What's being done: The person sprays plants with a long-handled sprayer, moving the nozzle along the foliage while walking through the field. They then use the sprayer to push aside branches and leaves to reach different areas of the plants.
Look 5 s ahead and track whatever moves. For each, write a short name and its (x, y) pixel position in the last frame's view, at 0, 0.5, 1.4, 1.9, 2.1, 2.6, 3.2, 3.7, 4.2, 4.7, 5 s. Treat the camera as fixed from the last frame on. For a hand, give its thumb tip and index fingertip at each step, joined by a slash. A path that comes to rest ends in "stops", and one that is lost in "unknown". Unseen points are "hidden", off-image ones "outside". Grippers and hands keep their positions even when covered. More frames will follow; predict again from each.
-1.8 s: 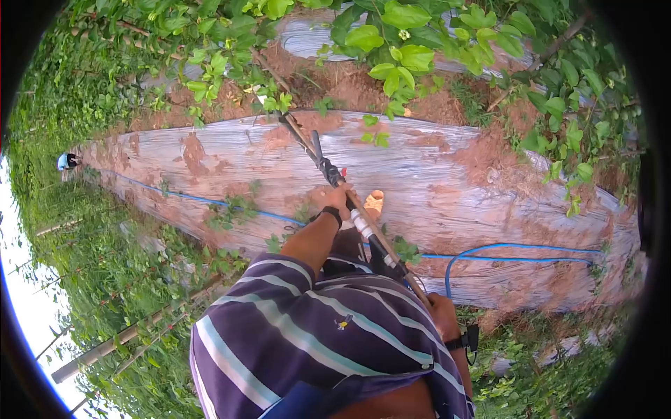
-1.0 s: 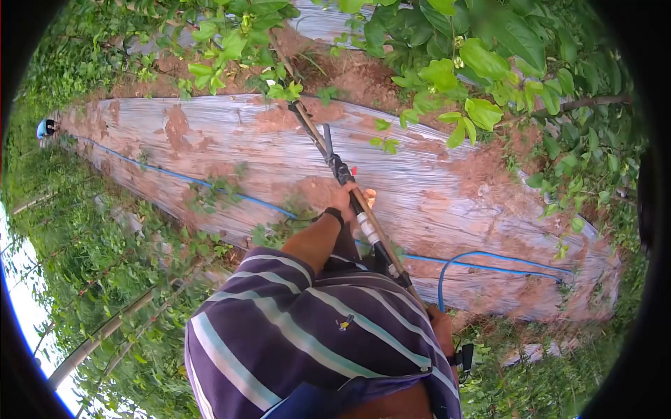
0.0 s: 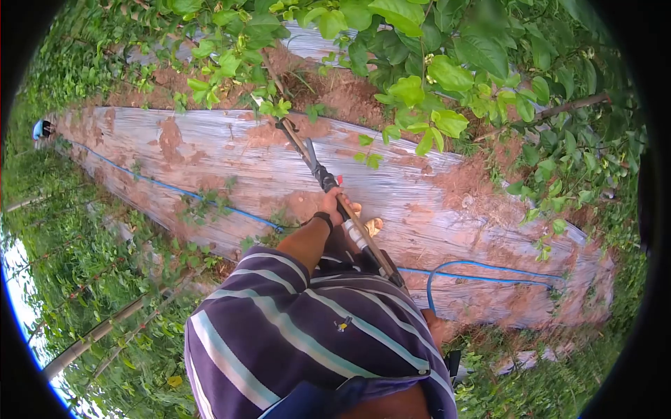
long-handled sprayer wand with blue hose: (334, 193) (340, 197) (342, 200) (336, 195) (332, 194) (269, 160) (214, 120) (232, 124) (229, 136) (220, 134) (194, 126)
left hand: (343, 188)/(342, 192) (351, 197)/(349, 202) (354, 201)/(353, 203) (352, 202)/(347, 202) (346, 196)/(345, 198) (287, 159)/(289, 164) (232, 120)/(236, 124) (193, 201)/(195, 206) (201, 207)/(202, 210) (198, 178)/(201, 179) (185, 144)/(191, 148)
right hand: (417, 317)/(420, 314) (424, 322)/(425, 321) (425, 317)/(427, 321) (422, 309)/(422, 319) (424, 307)/(426, 312) (379, 266)/(385, 266) (272, 184)/(287, 186) (326, 192)/(339, 194) (306, 201)/(322, 205) (294, 199)/(308, 204) (244, 194)/(254, 202)

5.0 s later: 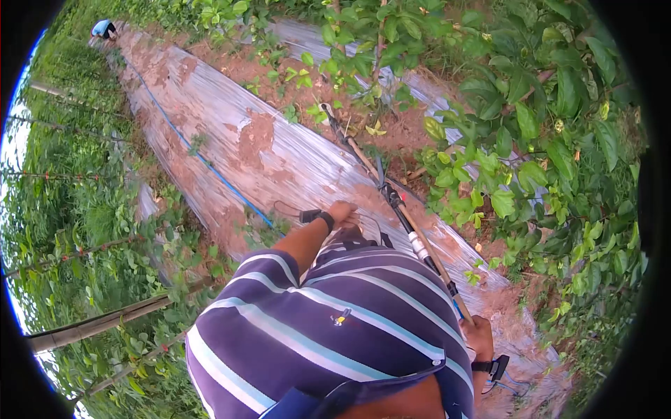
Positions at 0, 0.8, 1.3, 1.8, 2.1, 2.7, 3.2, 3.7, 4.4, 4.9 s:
long-handled sprayer wand with blue hose: (396, 204) (373, 210) (374, 228) (372, 229) (376, 213) (359, 201) (359, 202) (365, 212) (369, 229) (367, 227)
left hand: (357, 206)/(357, 212) (382, 209)/(384, 212) (377, 236)/(372, 236) (376, 232)/(376, 234) (384, 221)/(381, 224) (370, 212)/(368, 217) (371, 213)/(367, 217) (372, 222)/(370, 224) (372, 241)/(366, 237) (373, 237)/(371, 237)
right hand: (465, 322)/(467, 329) (419, 348)/(416, 357) (405, 359)/(401, 367) (409, 356)/(406, 362) (409, 351)/(413, 356) (385, 343)/(388, 350) (382, 346)/(385, 352) (388, 346)/(391, 352) (399, 351)/(395, 360) (396, 348)/(393, 356)

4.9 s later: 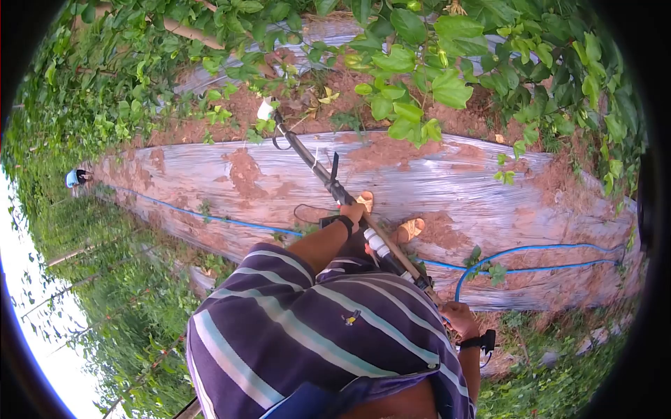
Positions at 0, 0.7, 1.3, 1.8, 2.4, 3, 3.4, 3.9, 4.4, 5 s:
long-handled sprayer wand with blue hose: (347, 202) (329, 192) (321, 190) (328, 196) (355, 200) (339, 201) (271, 194) (212, 168) (215, 164) (206, 162)
left hand: (364, 205)/(364, 206) (350, 196)/(350, 198) (339, 192)/(343, 195) (346, 199)/(347, 201) (370, 202)/(369, 203) (358, 199)/(358, 201) (291, 186)/(293, 189) (225, 162)/(229, 165) (228, 158)/(231, 161) (214, 166)/(222, 172)
right hand: (440, 307)/(443, 316) (419, 320)/(427, 324) (406, 322)/(411, 326) (417, 326)/(421, 327) (443, 311)/(442, 318) (453, 300)/(461, 299) (391, 264)/(399, 260) (266, 226)/(273, 226) (250, 218)/(260, 222) (240, 214)/(250, 221)

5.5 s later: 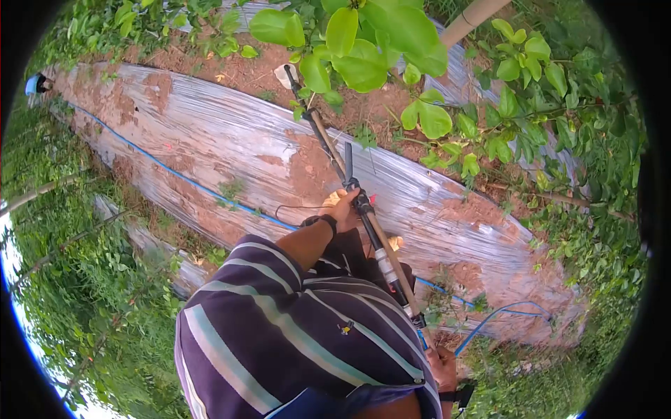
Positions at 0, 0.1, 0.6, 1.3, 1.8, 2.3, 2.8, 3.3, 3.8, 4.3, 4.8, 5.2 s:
long-handled sprayer wand with blue hose: (360, 201) (354, 201) (343, 213) (339, 247) (351, 292) (358, 260) (349, 248) (341, 250) (334, 243) (325, 239) (329, 248) (323, 251)
left hand: (360, 191)/(366, 198) (358, 190)/(361, 195) (349, 200)/(353, 207) (344, 239)/(336, 233) (343, 239)/(344, 238) (346, 218)/(345, 212) (349, 222)/(346, 223) (342, 225)/(340, 228) (339, 225)/(336, 228) (336, 229)/(334, 231) (338, 244)/(329, 238) (333, 245)/(331, 244)
right hand: (430, 350)/(434, 362) (420, 355)/(425, 368) (393, 363)/(396, 370) (359, 367)/(356, 373) (370, 382)/(372, 380) (380, 377)/(385, 376) (373, 369)/(380, 372) (363, 368)/(371, 371) (357, 365)/(363, 369) (352, 366)/(354, 367) (354, 367)/(351, 375) (354, 368)/(352, 373)

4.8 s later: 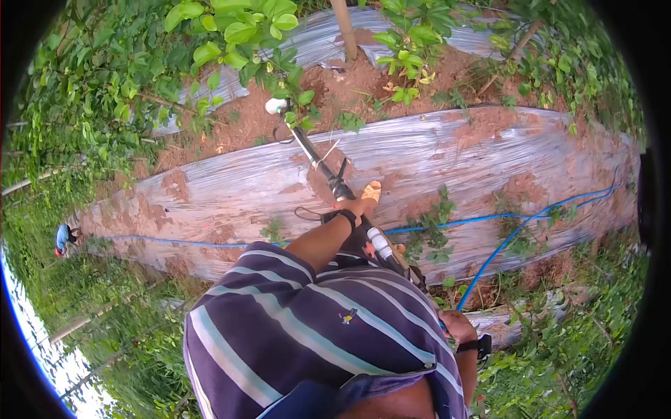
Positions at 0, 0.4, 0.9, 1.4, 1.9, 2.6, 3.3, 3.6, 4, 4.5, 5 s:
long-handled sprayer wand with blue hose: (346, 198) (343, 204) (346, 184) (345, 179) (359, 186) (343, 188) (344, 205) (341, 213) (310, 217) (248, 184) (250, 178)
left hand: (360, 200)/(353, 201) (359, 205)/(357, 206) (359, 180)/(359, 184) (353, 177)/(359, 180) (356, 175)/(354, 179) (358, 186)/(357, 190) (357, 215)/(350, 214) (352, 211)/(353, 211) (330, 208)/(331, 209) (264, 181)/(267, 183) (258, 172)/(259, 175)
right hand: (440, 311)/(441, 325) (441, 314)/(443, 323) (445, 297)/(454, 300) (444, 288)/(452, 293) (443, 291)/(452, 294) (439, 299)/(441, 305) (431, 313)/(428, 314) (434, 315)/(438, 316) (430, 309)/(438, 305) (343, 255)/(353, 254) (317, 236)/(339, 237)

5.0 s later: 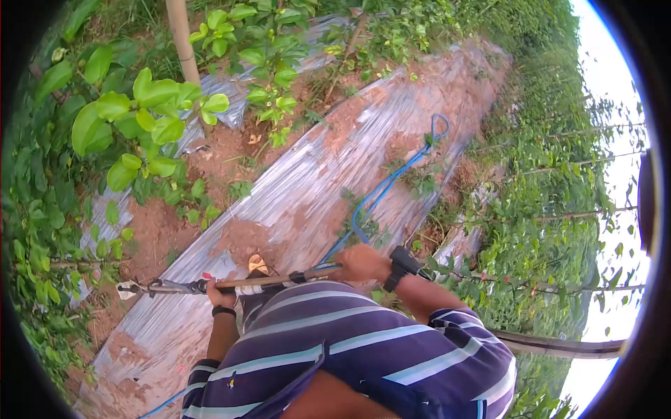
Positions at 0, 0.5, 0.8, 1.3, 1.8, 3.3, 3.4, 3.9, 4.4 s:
long-handled sprayer wand with blue hose: (222, 285) (226, 284) (226, 287) (222, 289) (217, 292) (212, 304) (212, 303) (208, 292) (212, 290)
left hand: (213, 278)/(215, 281) (210, 277)/(210, 280) (208, 278)/(210, 282) (208, 280)/(209, 285) (209, 281)/(210, 284) (219, 295)/(216, 298) (219, 293)/(218, 293) (210, 281)/(213, 285) (208, 282)/(212, 286)
right hand: (334, 276)/(345, 265) (335, 276)/(345, 267) (335, 278)/(344, 269) (331, 283)/(341, 273) (328, 285)/(339, 274) (334, 293)/(343, 293) (332, 293)/(340, 291) (321, 285)/(329, 273) (328, 286)/(332, 277)

